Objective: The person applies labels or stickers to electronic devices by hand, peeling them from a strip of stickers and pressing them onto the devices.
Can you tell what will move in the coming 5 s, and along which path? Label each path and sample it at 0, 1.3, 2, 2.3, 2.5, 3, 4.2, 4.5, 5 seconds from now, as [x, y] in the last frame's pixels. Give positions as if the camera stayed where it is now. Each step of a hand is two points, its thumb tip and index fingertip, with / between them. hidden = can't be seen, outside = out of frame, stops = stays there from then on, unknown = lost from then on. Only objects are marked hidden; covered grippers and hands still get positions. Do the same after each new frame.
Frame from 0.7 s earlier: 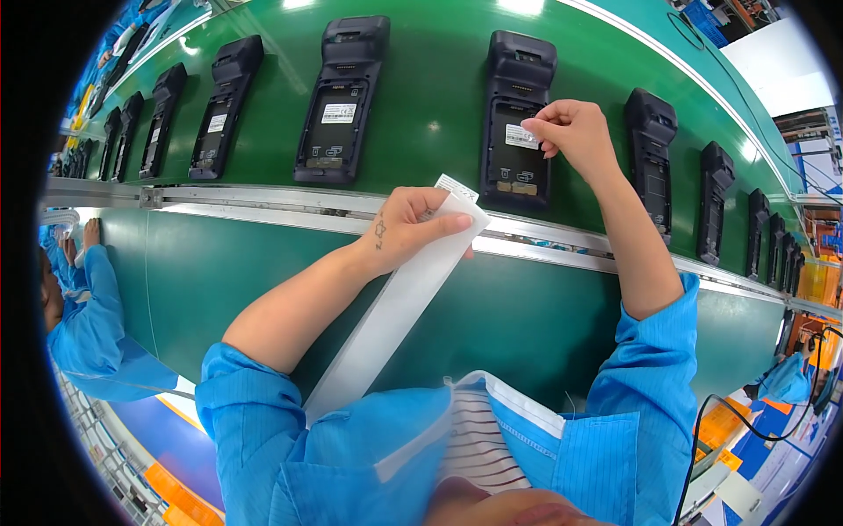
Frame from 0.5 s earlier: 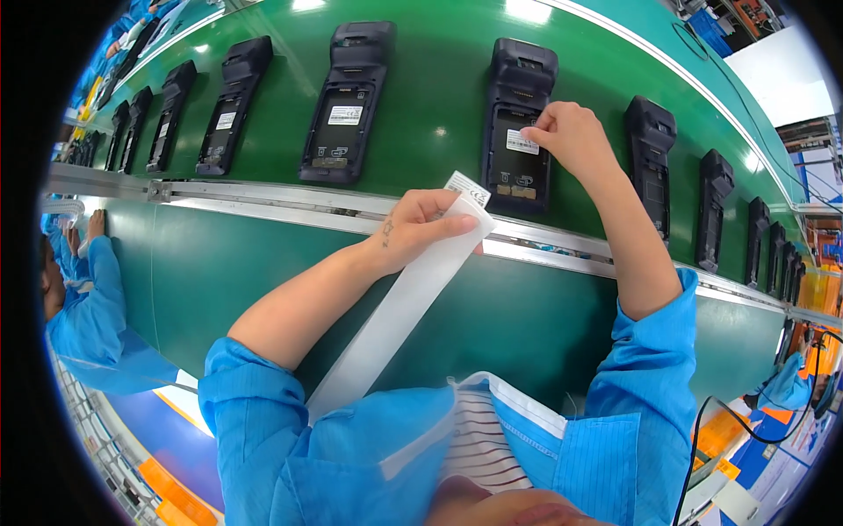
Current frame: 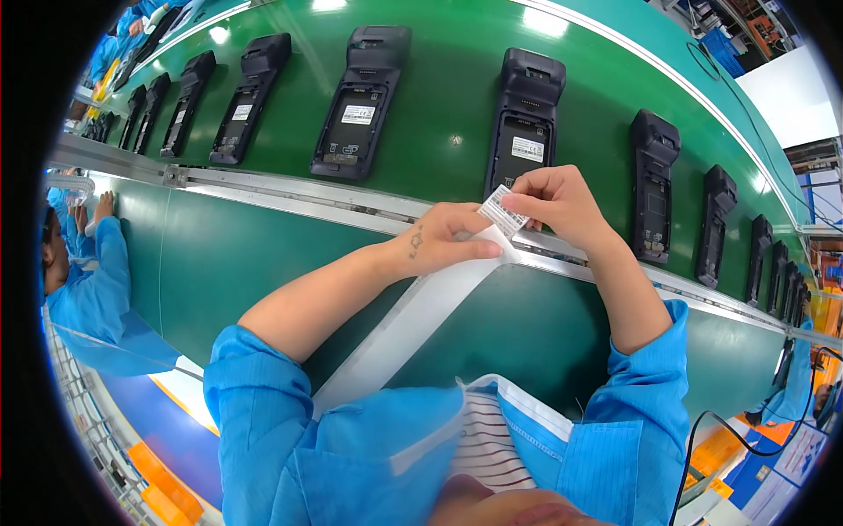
white label backing strip: [406, 322] [512, 343] [531, 326] [537, 324] [540, 325] [543, 334] [567, 334] [576, 338] [582, 341]
white barcode label: [503, 210] [682, 182] [645, 198] [645, 198] [639, 197] [660, 207] [642, 198] [639, 197] [657, 207]
white barcode label: hidden [610, 251] [614, 230] [619, 232] [622, 233] [626, 237] [643, 244] [652, 247] [661, 252]
left hand: [497, 252]/[504, 243] [599, 282]/[598, 274] [606, 256]/[601, 256] [613, 252]/[607, 253] [616, 252]/[609, 256] [626, 261]/[616, 262] [645, 273]/[639, 272] [652, 276]/[646, 276] [649, 288]/[649, 280]
right hand: [503, 208]/[510, 206] [672, 195]/[670, 196] [650, 191]/[650, 193] [647, 189]/[651, 194] [646, 194]/[658, 195] [639, 239]/[636, 235] [647, 189]/[647, 191] [644, 188]/[646, 190] [657, 253]/[653, 243]

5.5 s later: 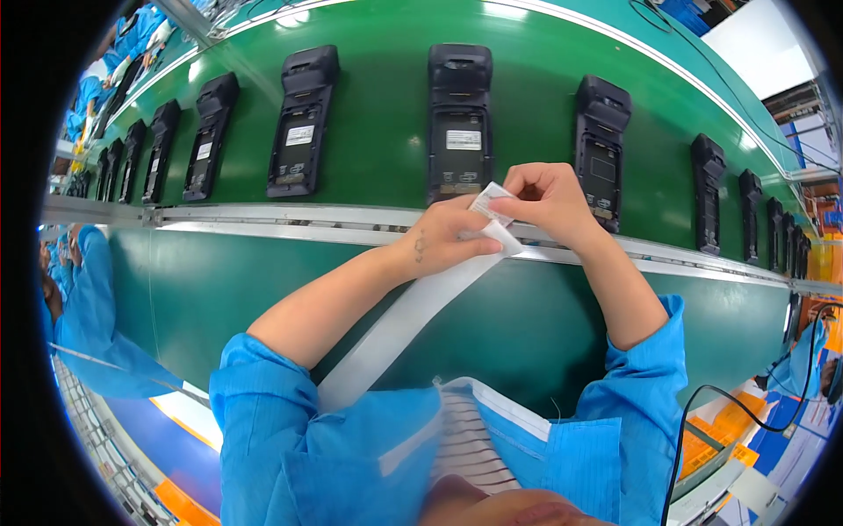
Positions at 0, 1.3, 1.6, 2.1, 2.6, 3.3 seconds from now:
white label backing strip: [404, 316] [445, 310] [455, 310] [466, 313] [481, 316] [501, 312]
white barcode label: [493, 203] [595, 164] [595, 164] [591, 165] [606, 171] [595, 167]
left hand: [497, 249]/[504, 234] [516, 246]/[524, 237] [532, 238]/[534, 225] [546, 227]/[542, 231] [559, 219]/[553, 228] [582, 236]/[575, 240]
right hand: [494, 206]/[506, 209] [601, 154]/[604, 158] [600, 154]/[604, 158] [597, 160]/[612, 162] [572, 221]/[573, 218] [597, 154]/[599, 158]

